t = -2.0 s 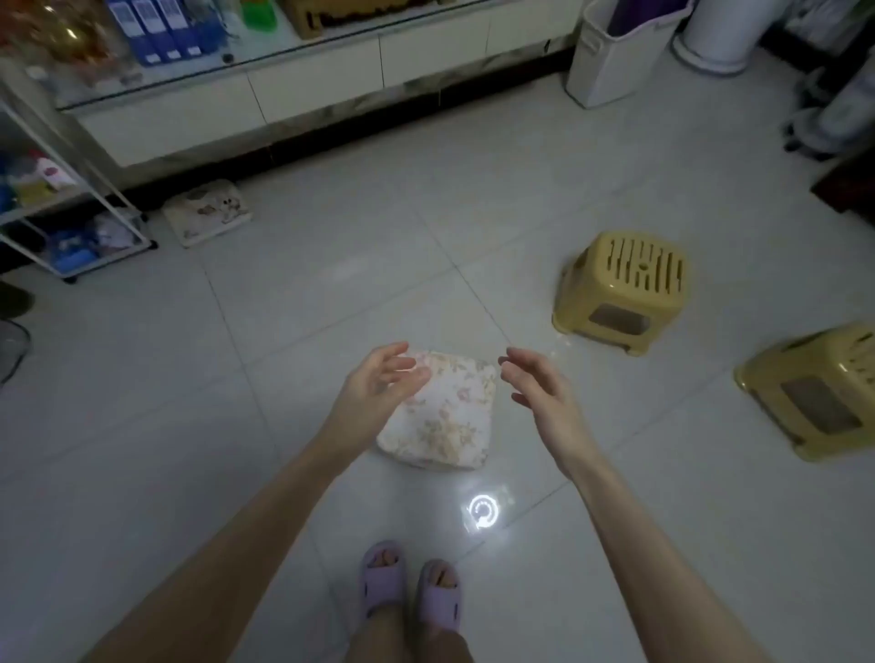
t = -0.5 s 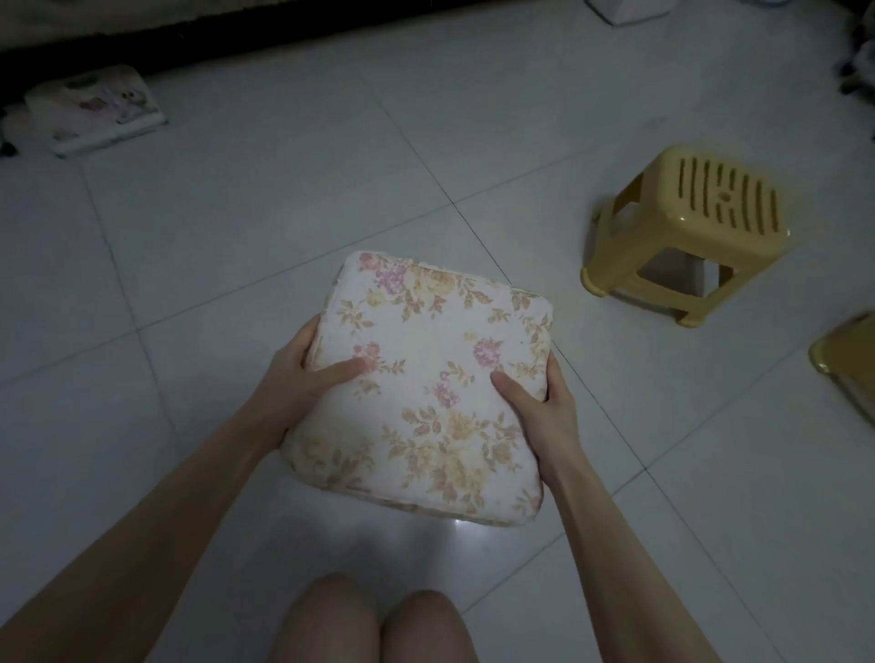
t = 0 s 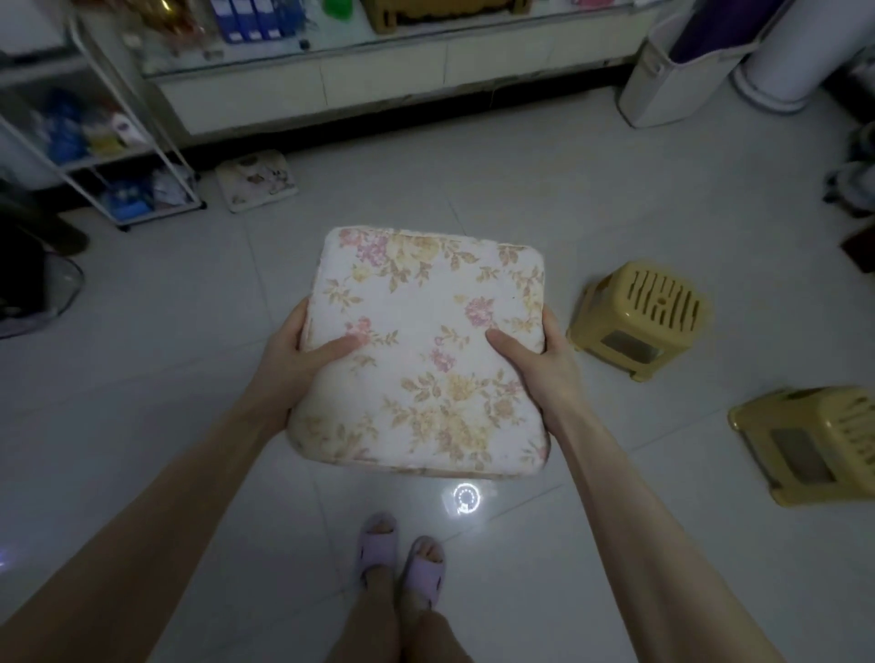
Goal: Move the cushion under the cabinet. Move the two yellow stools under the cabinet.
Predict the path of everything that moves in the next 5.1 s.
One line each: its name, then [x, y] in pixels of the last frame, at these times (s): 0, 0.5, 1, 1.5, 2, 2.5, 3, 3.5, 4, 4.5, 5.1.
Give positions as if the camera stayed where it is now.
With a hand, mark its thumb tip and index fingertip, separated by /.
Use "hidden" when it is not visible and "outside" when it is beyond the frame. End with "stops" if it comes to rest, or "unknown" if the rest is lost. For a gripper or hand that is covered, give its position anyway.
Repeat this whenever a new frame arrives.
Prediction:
floral cushion seat: [424, 351] [225, 238] [6, 113] [36, 77] [130, 126] [197, 183] [211, 193] stops
left hand: [357, 332]/[339, 292] [117, 222]/[93, 191] outside outside [80, 115]/[67, 111] [164, 177]/[153, 176] [181, 190]/[170, 184] [183, 189]/[170, 183] [137, 138]/[121, 133] [79, 22]/[66, 18] [207, 92]/[215, 57]
right hand: [490, 333]/[512, 298] [296, 189]/[324, 145] [65, 67]/[106, 33] [65, 34]/[89, 18] [151, 99]/[164, 86] [211, 163]/[218, 150] [225, 177]/[231, 165] [228, 180]/[234, 165] [195, 126]/[212, 121] [145, 16]/[171, 14] [263, 85]/[300, 85]

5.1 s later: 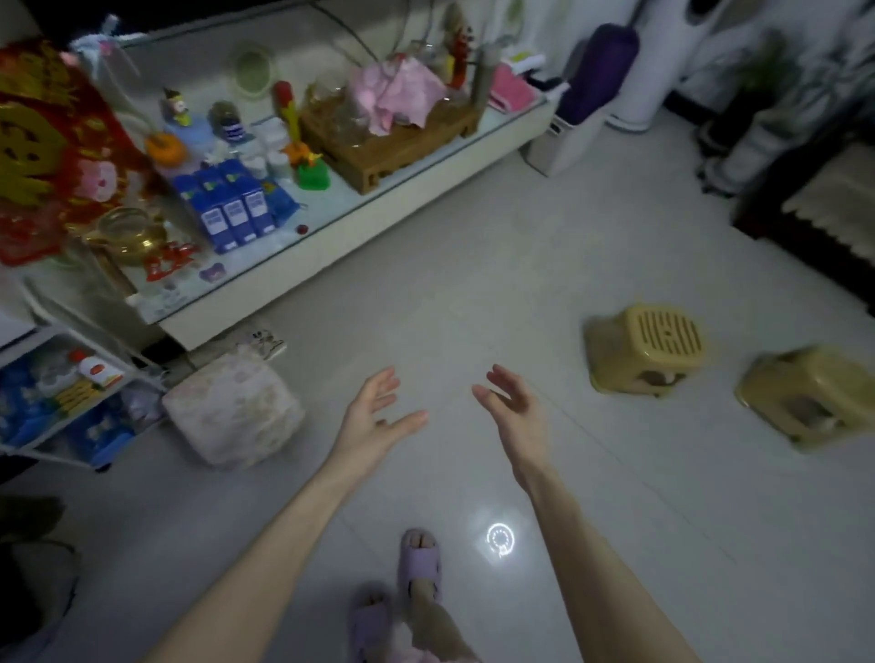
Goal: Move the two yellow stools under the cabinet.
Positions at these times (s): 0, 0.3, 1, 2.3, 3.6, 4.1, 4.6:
yellow plastic stool: [651, 349] [651, 349] [651, 349] [651, 349] [643, 345] [680, 308] [739, 235]
left hand: [426, 415]/[398, 366] [576, 446]/[554, 389] outside/[848, 397] [868, 259]/[823, 246] [661, 331]/[627, 319] [703, 292]/[667, 277] [807, 213]/[759, 196]
right hand: [475, 385]/[491, 363] [638, 428]/[655, 410] outside [868, 266]/[857, 263] [692, 331]/[701, 321] [750, 281]/[756, 268] [854, 186]/[836, 172]

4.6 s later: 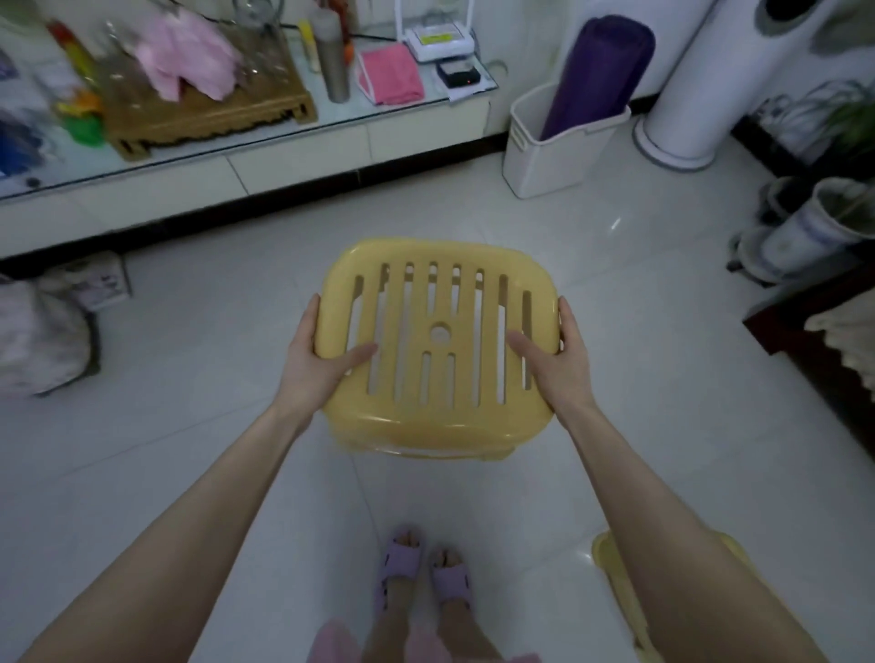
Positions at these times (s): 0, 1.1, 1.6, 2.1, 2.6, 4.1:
yellow plastic stool: [440, 342] [109, 347] [62, 301] [71, 276] [112, 291] [179, 317]
left hand: [376, 344]/[333, 293] outside outside outside outside [79, 305]/[58, 299]
right hand: [505, 326]/[554, 292] [22, 311]/[97, 248] outside/[26, 190] outside/[15, 155] [32, 217]/[77, 195] [135, 279]/[159, 264]

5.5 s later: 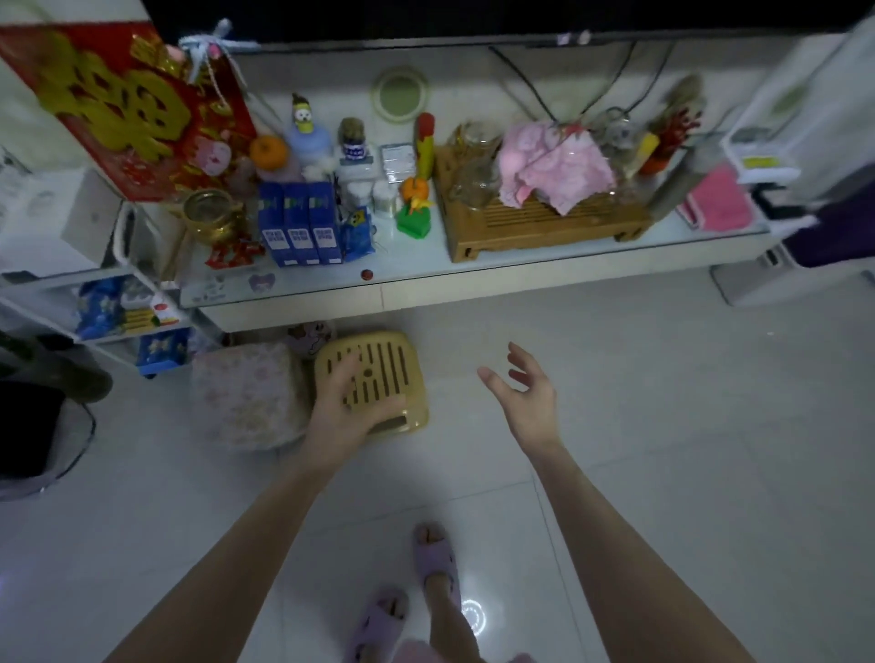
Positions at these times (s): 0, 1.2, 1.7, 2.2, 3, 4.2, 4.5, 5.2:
left hand: [401, 396]/[365, 348] outside outside outside outside outside outside outside
right hand: [482, 366]/[508, 343] outside unknown

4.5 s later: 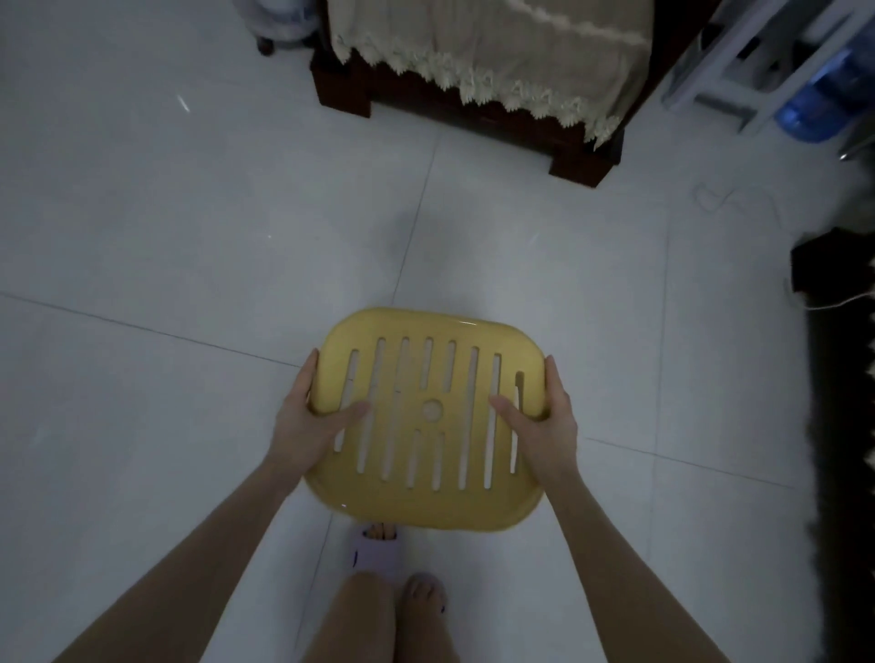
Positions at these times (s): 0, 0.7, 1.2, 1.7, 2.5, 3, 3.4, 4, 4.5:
yellow plastic stool: [431, 416] [246, 322] outside outside hidden hidden hidden hidden hidden
left hand: [372, 401]/[320, 347] outside unknown
right hand: [497, 393]/[551, 355] [279, 127]/outside unknown

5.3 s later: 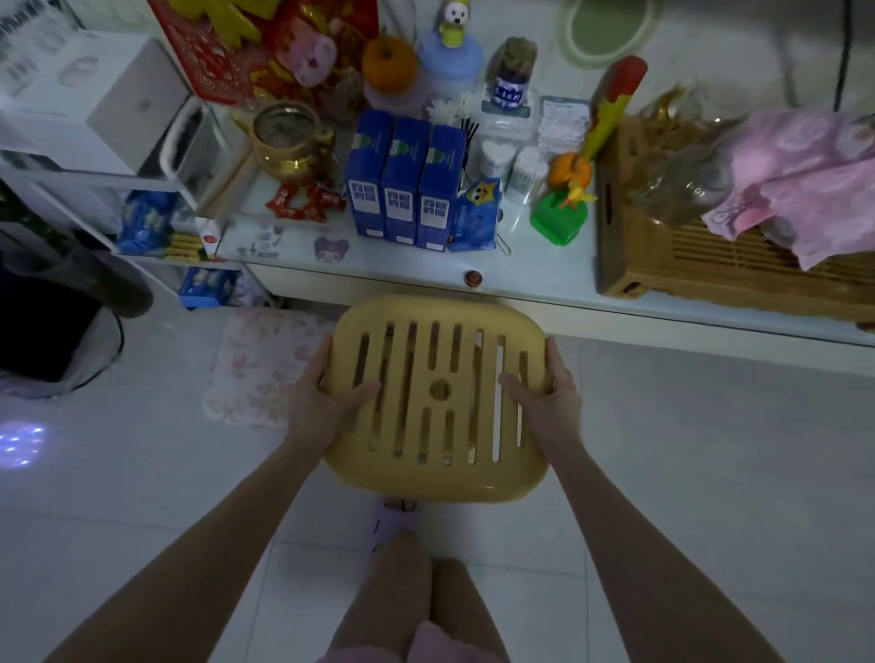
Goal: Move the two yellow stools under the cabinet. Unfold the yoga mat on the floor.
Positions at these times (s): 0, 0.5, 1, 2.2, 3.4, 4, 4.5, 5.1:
left hand: [377, 380]/[336, 334] [384, 378]/[354, 345] [395, 382]/[366, 352] [388, 378]/[369, 353] [595, 650]/[515, 454] outside unknown
right hand: [506, 371]/[552, 333] [481, 370]/[516, 342] [470, 377]/[502, 353] [459, 373]/[491, 353] [792, 615]/[846, 541] unknown

